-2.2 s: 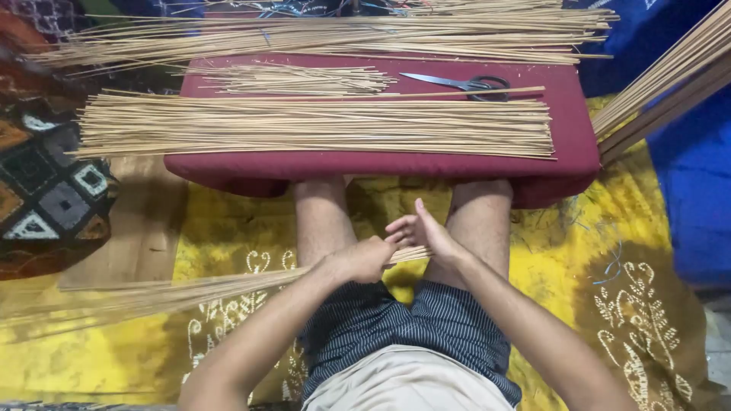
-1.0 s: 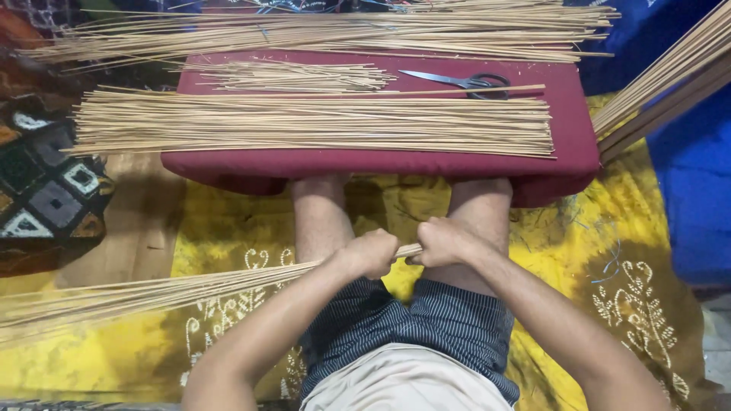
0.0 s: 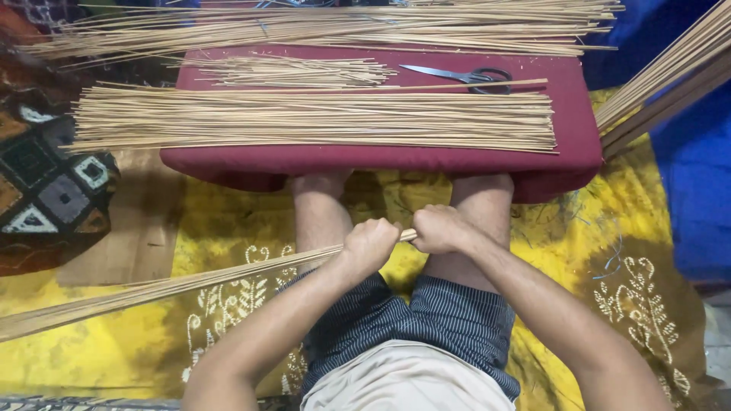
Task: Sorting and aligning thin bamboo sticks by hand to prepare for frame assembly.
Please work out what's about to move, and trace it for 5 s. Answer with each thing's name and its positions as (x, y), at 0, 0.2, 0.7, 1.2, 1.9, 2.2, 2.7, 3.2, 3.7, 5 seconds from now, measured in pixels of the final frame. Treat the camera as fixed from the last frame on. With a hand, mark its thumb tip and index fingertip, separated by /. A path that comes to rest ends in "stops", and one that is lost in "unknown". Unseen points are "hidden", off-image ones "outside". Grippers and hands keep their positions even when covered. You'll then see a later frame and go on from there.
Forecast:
bundle of thin bamboo sticks: (211, 277) (212, 289) (211, 263) (211, 319) (208, 298) (211, 305) (222, 286) (210, 289) (219, 304) (202, 303)
left hand: (383, 237)/(389, 236) (399, 256)/(386, 260) (384, 246)/(384, 247) (410, 258)/(398, 263) (403, 256)/(386, 258) (395, 254)/(384, 259) (381, 254)/(379, 262) (362, 250)/(360, 256) (367, 248)/(362, 248) (355, 236)/(338, 249)
right hand: (414, 246)/(424, 242) (414, 238)/(423, 234) (412, 258)/(422, 248) (410, 225)/(424, 228) (413, 240)/(424, 237) (411, 239)/(418, 233) (437, 183)/(397, 208) (412, 190)/(413, 185) (448, 149)/(449, 145) (408, 233)/(405, 232)

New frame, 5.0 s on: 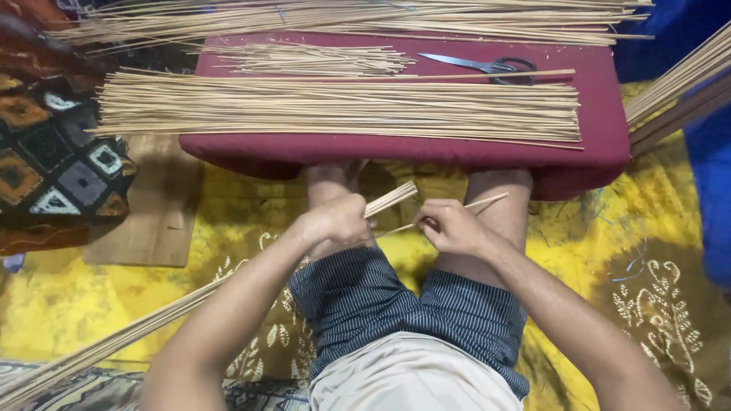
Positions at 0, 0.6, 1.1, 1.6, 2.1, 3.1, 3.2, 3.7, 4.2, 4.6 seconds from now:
bundle of thin bamboo sticks: (217, 288) (176, 308) (321, 273) (324, 278) (328, 274) (227, 274) (227, 259) (228, 270) (229, 254) (229, 280)
thin bamboo stick: (388, 232) (331, 259) (328, 287) (327, 292) hidden hidden hidden hidden hidden hidden
left hand: (368, 228)/(350, 240) (353, 252)/(349, 259) (405, 225)/(396, 239) (408, 228)/(398, 242) (413, 228)/(398, 237) (413, 265)/(396, 260) (406, 258)/(399, 256) (415, 247)/(399, 239) (397, 240)/(396, 237) (408, 255)/(396, 259)
right hand: (422, 227)/(419, 226) (445, 214)/(439, 207) (420, 214)/(433, 189) (417, 218)/(433, 188) (414, 216)/(430, 187) (405, 269)/(425, 249) (413, 264)/(433, 253) (428, 231)/(433, 230) (430, 249)/(440, 245) (429, 237)/(439, 232)

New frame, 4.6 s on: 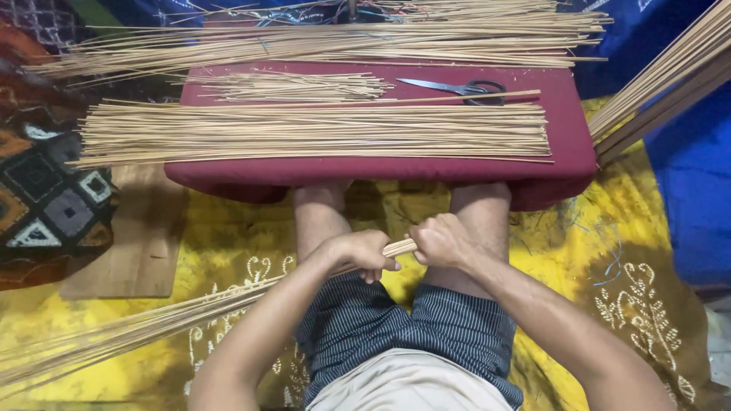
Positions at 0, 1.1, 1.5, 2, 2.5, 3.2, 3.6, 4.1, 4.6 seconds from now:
bundle of thin bamboo sticks: (217, 305) (219, 289) (219, 307) (219, 281) (220, 315) (218, 320) (218, 306) (225, 303) (218, 291)
left hand: (397, 269)/(385, 274) (380, 266)/(381, 269) (396, 270)/(384, 276) (381, 259)/(382, 259) (398, 274)/(393, 277) (399, 275)/(385, 286) (375, 266)/(376, 267) (387, 267)/(388, 269) (375, 265)/(378, 266)
right hand: (416, 250)/(425, 245) (416, 265)/(428, 258) (420, 251)/(429, 248) (416, 267)/(427, 261) (417, 253)/(424, 246) (416, 253)/(424, 247) (437, 201)/(424, 211) (446, 186)/(404, 209) (425, 202)/(397, 225)

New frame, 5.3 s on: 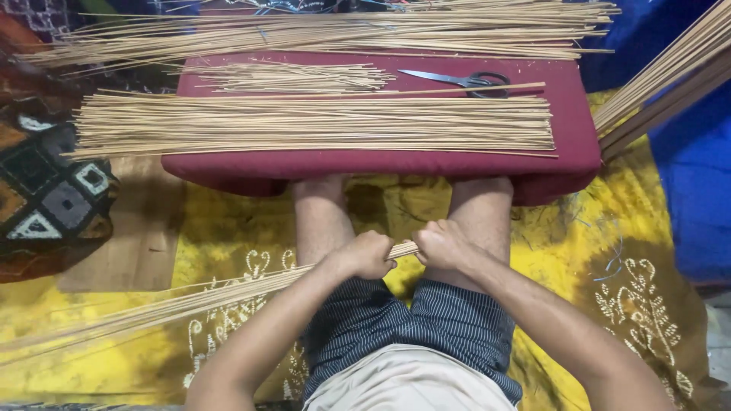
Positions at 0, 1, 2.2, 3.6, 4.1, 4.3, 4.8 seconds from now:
bundle of thin bamboo sticks: (217, 299) (217, 304) (218, 308) (211, 317) (214, 313) (213, 316) (216, 301)
long thicker bamboo stick: (331, 96) (331, 96) (331, 96) (326, 96) (286, 82) (235, 173) (302, 271)
left hand: (394, 264)/(386, 258) (392, 270)/(386, 275) (370, 260)/(374, 262) (367, 254)/(364, 256) (365, 256)/(368, 252) (365, 256)/(367, 255) (359, 241)/(353, 237)
right hand: (413, 253)/(424, 250) (414, 253)/(425, 249) (425, 192)/(409, 206) (463, 90)/(460, 90) (479, 118)/(474, 111) (435, 186)/(429, 180) (413, 240)/(404, 235)

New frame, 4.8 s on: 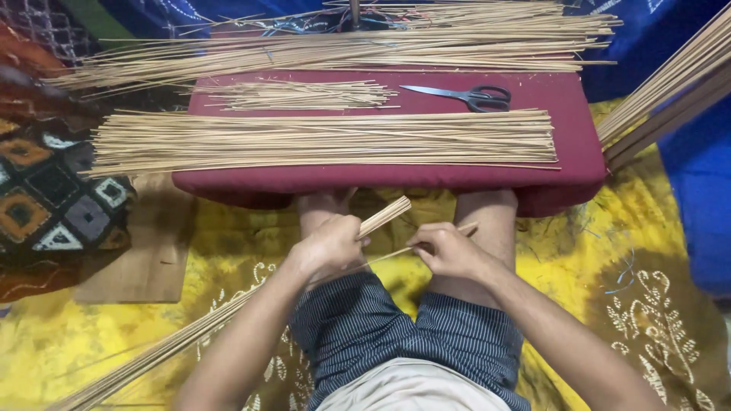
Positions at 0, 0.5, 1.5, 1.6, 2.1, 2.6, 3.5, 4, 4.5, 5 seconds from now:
bundle of thin bamboo sticks: (223, 314) (202, 329) (325, 297) (325, 296) (329, 295) (322, 291) (206, 308) (201, 253) (218, 264) (239, 257)
long thicker bamboo stick: (308, 283) (214, 307) hidden hidden hidden hidden hidden hidden hidden hidden
left hand: (363, 254)/(357, 250) (362, 257)/(356, 271) (414, 252)/(397, 253) (416, 254)/(397, 254) (419, 259)/(394, 259) (409, 245)/(391, 254) (397, 283)/(382, 276) (372, 261)/(361, 256) (389, 257)/(372, 252) (401, 264)/(387, 258)
right hand: (417, 252)/(409, 248) (425, 237)/(421, 233) (419, 230)/(428, 213) (420, 230)/(428, 213) (422, 228)/(436, 210) (427, 221)/(435, 208) (442, 192)/(382, 217) (378, 260)/(382, 236) (406, 248)/(416, 246) (423, 261)/(437, 255)

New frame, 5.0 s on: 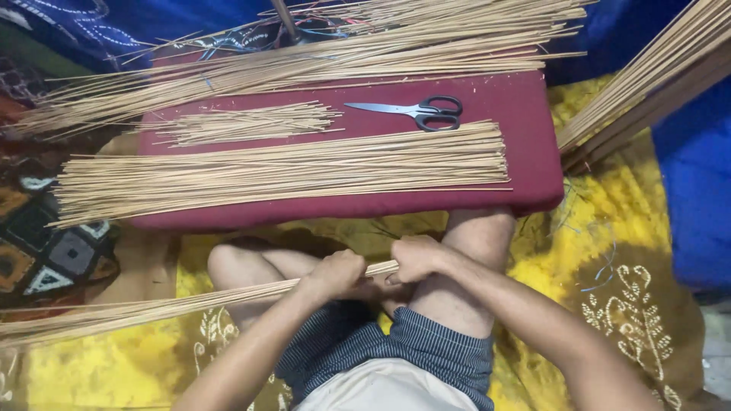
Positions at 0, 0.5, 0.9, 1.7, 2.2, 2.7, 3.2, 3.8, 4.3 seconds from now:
bundle of thin bamboo sticks: (206, 300) (196, 352) (184, 332) (201, 348) (196, 364) (202, 361) (206, 383) (210, 384) (192, 400)
left hand: (369, 287)/(356, 280) (369, 292)/(352, 299) (349, 292)/(345, 288) (351, 295)/(349, 289) (343, 299)/(341, 300) (332, 303)/(334, 299) (318, 287)/(315, 290) (318, 287)/(318, 288) (312, 292)/(309, 291)
right hand: (389, 285)/(405, 274) (381, 263)/(387, 258) (374, 286)/(386, 278) (373, 281)/(386, 276) (412, 213)/(382, 220) (359, 242)/(352, 249) (391, 171)/(391, 170) (392, 166)/(390, 164) (373, 221)/(369, 220)

